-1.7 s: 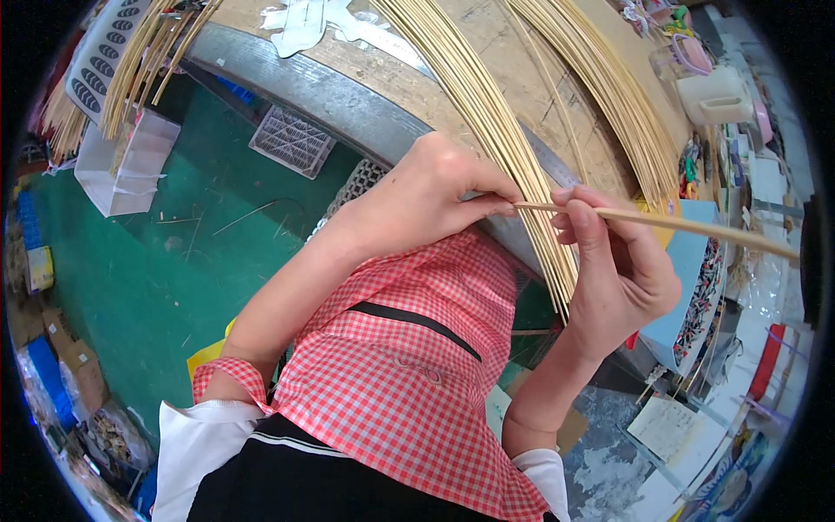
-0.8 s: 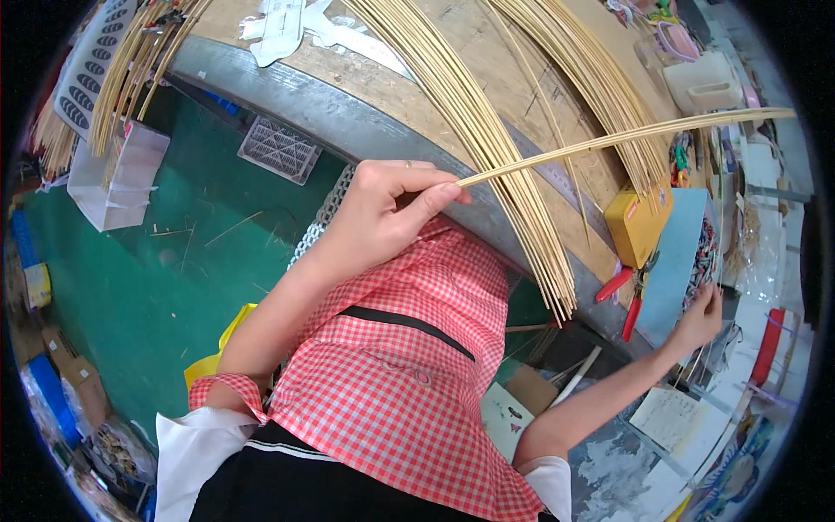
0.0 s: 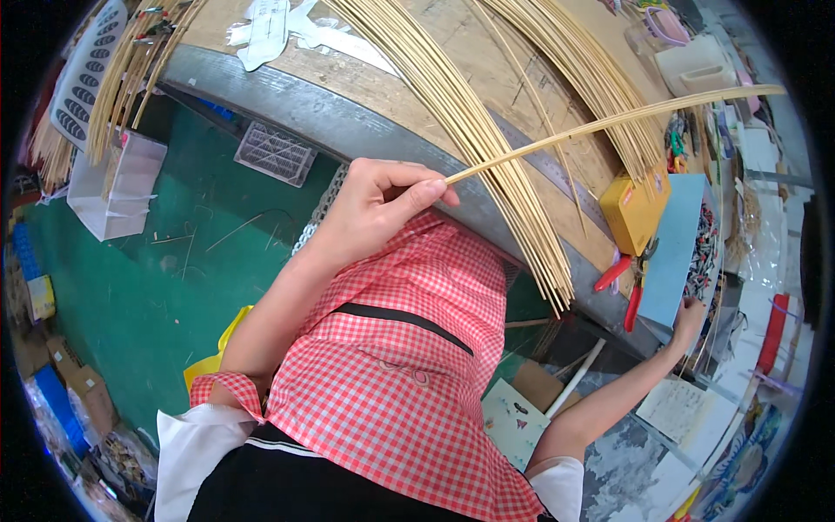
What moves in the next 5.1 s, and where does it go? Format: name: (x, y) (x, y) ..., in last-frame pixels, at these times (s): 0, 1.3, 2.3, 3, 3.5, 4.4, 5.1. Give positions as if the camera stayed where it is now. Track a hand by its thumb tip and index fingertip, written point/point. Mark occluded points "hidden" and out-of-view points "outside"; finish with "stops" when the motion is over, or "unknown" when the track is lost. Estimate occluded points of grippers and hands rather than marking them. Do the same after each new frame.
thin bundle of bamboo strips: (561, 137) (577, 172) (583, 184) (582, 187) (579, 216) (513, 233) (495, 185)
metal clip with red tips: hidden (544, 202) (543, 209) (533, 209) (423, 212) (286, 231) hidden
left hand: (442, 189)/(444, 198) (448, 204)/(449, 210) (456, 212)/(454, 218) (446, 211)/(446, 217) (405, 194)/(418, 173) (437, 242)/(439, 226) (425, 196)/(427, 206)
right hand: (682, 298)/(685, 301) (542, 217)/(540, 188) (541, 221)/(540, 191) (535, 226)/(545, 189) (583, 216)/(577, 201) (566, 238)/(557, 226) (698, 273)/(697, 260)

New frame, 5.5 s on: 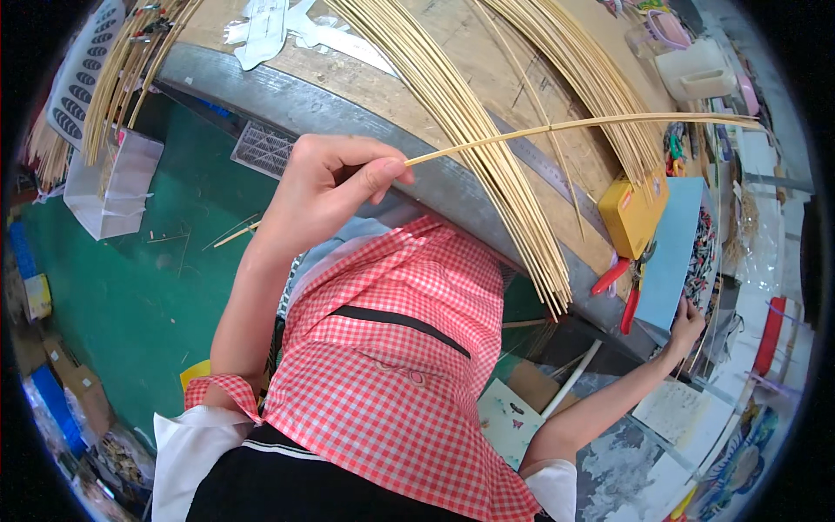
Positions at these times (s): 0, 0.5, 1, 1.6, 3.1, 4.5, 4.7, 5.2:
thin bundle of bamboo strips: (476, 144) (473, 167) (477, 187) (491, 203) (387, 248) (368, 218) (412, 199) (403, 148)
metal clip with red tips: hidden hidden (273, 239) (279, 240) (222, 271) (212, 261) hidden hidden
metal clip with dark tips: hidden (697, 284) (475, 213) (478, 228) hidden hidden hidden hidden
left hand: (395, 168)/(398, 180) (415, 179)/(416, 187) (434, 193)/(435, 193) (445, 214)/(448, 207) (477, 271)/(478, 258) (464, 227)/(463, 226) (430, 204)/(432, 200) (379, 164)/(383, 170)
right hand: (681, 300)/(685, 299) (686, 294)/(700, 276) (478, 228)/(477, 193) (496, 228)/(503, 196) (568, 238)/(549, 259) (714, 302)/(716, 305) (646, 278)/(649, 266) (443, 204)/(441, 175)

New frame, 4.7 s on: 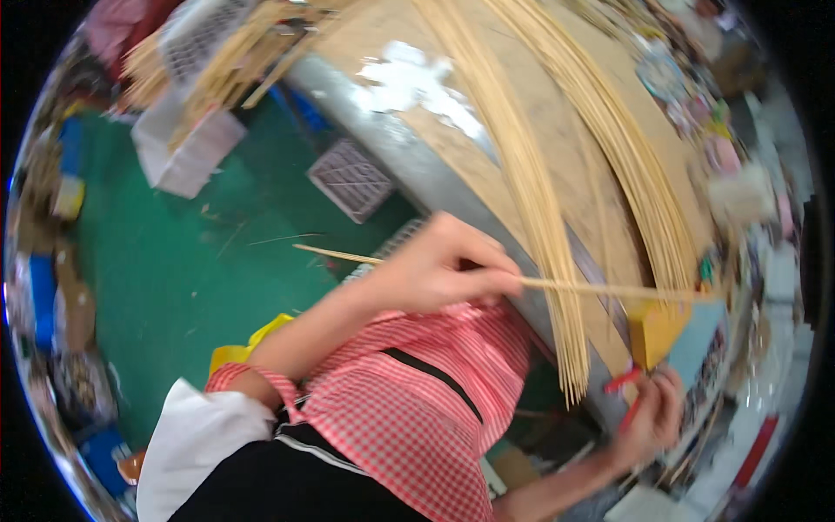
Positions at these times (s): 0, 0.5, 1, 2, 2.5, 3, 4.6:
thin bundle of bamboo strips: (496, 278) (503, 237) (500, 236) (499, 290) (490, 313) (523, 270) hidden
metal clip with red tips: hidden hidden hidden hidden (351, 249) (412, 216) hidden
metal clip with dark tips: hidden (500, 268) (511, 265) (529, 310) (524, 348) (667, 416) hidden
left hand: (510, 286)/(509, 283) (483, 243)/(482, 248) (483, 243)/(483, 247) (514, 298)/(520, 291) (513, 329)/(518, 319) (404, 170)/(413, 159) (346, 116)/(359, 99)
right hand: (652, 388)/(658, 377) (509, 288)/(515, 264) (523, 277)/(528, 261) (525, 322)/(531, 299) (572, 346)/(576, 331) (688, 426)/(685, 417) (651, 264)/(663, 257)

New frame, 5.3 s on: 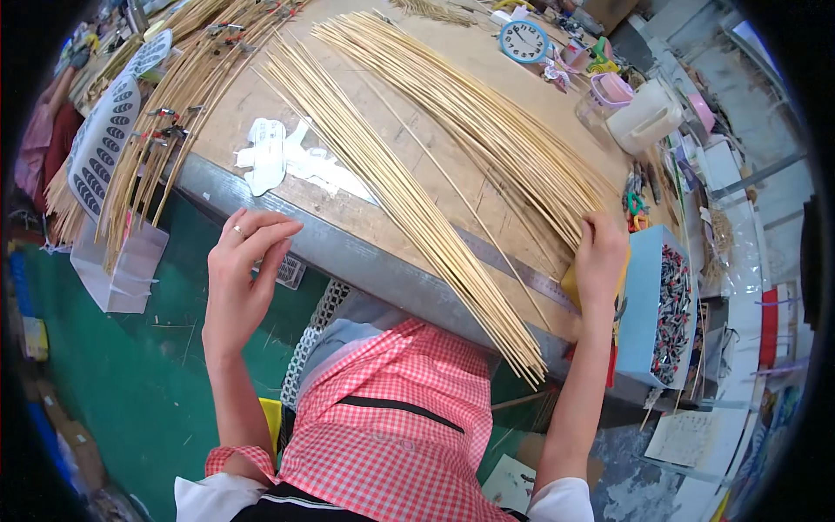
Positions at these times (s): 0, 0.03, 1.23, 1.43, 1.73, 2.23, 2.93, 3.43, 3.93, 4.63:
left hand: (283, 242)/(296, 226) (286, 243)/(299, 227) (333, 240)/(347, 232) (332, 239)/(346, 230) (332, 241)/(347, 230) (324, 246)/(343, 236) (330, 247)/(347, 240) (334, 242)/(350, 231) stops
right hand: (587, 224)/(588, 219) (588, 227)/(589, 221) (446, 343)/(449, 337) (444, 346)/(444, 334) (446, 350)/(444, 335) (442, 361)/(432, 344) (534, 292)/(534, 281) (462, 345)/(459, 326) (527, 273)/(533, 254) (501, 296)/(502, 290)

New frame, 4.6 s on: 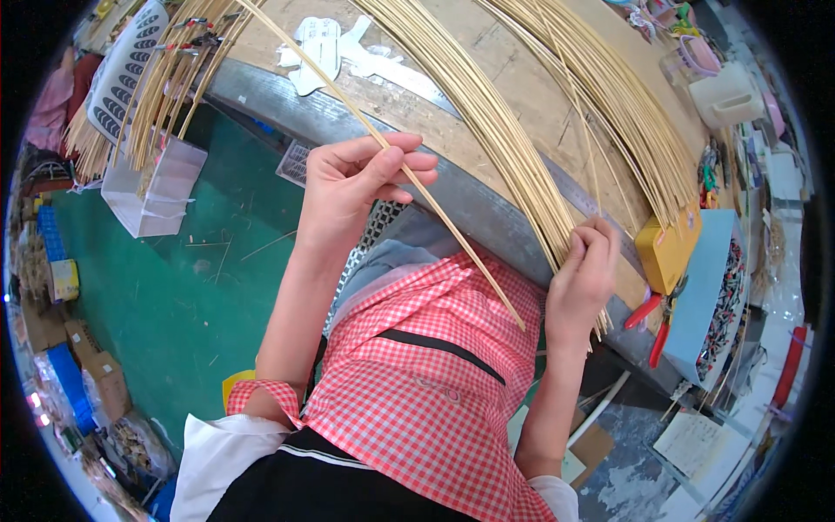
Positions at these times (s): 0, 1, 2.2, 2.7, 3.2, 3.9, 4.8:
thin bundle of bamboo strips: (365, 124) (391, 133) (669, 214) (668, 202) (620, 202) (619, 206) (616, 218)
left hand: (394, 147)/(413, 137) (422, 163)/(438, 164) (538, 237)/(546, 222) (526, 239)/(537, 219) (522, 222)/(539, 201) (479, 228)/(494, 222) (476, 235)/(494, 219)
right hand: (578, 242)/(581, 234) (487, 284)/(490, 273) (570, 221)/(577, 214) (583, 211)/(584, 216) (590, 216)/(584, 217) (710, 322)/(715, 323) (641, 292)/(657, 253)

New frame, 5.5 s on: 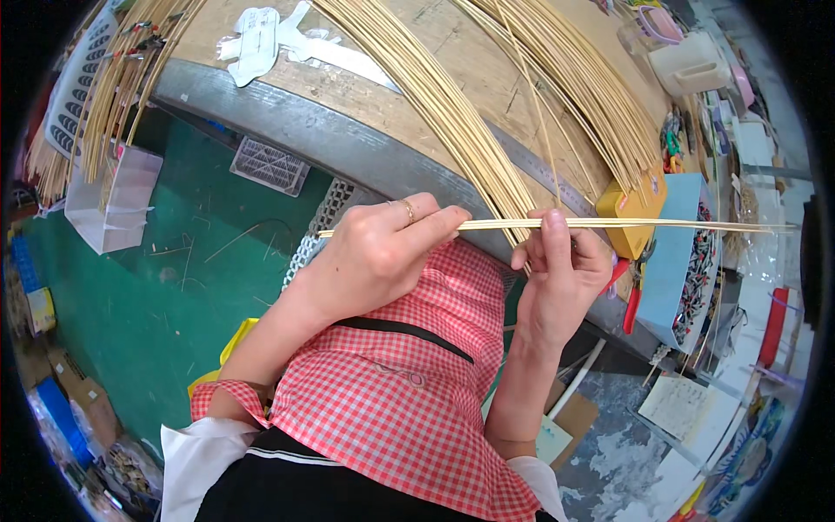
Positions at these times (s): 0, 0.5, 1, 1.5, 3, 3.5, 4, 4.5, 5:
thin bundle of bamboo strips: (568, 223) (578, 211) (582, 203) (628, 246) (613, 285) (611, 251) (562, 235) (519, 251) (533, 287)
metal clip with dark tips: (573, 232) (535, 231) (526, 225) (513, 265) (476, 289) (409, 270) hidden hidden hidden
left hand: (433, 231)/(461, 211) (442, 229)/(461, 213) (448, 231)/(459, 216) (442, 250)/(454, 244) (459, 271)/(456, 292) (416, 215)/(424, 225) (447, 253)/(464, 226) (412, 251)/(419, 236) (440, 274)/(443, 277)
right hand: (556, 213)/(538, 213) (545, 239)/(542, 208) (537, 239)/(534, 203) (575, 251)/(575, 220) (542, 274)/(551, 232) (510, 245)/(511, 234) (402, 245)/(398, 229) (567, 257)/(567, 241) (476, 281)/(479, 269)

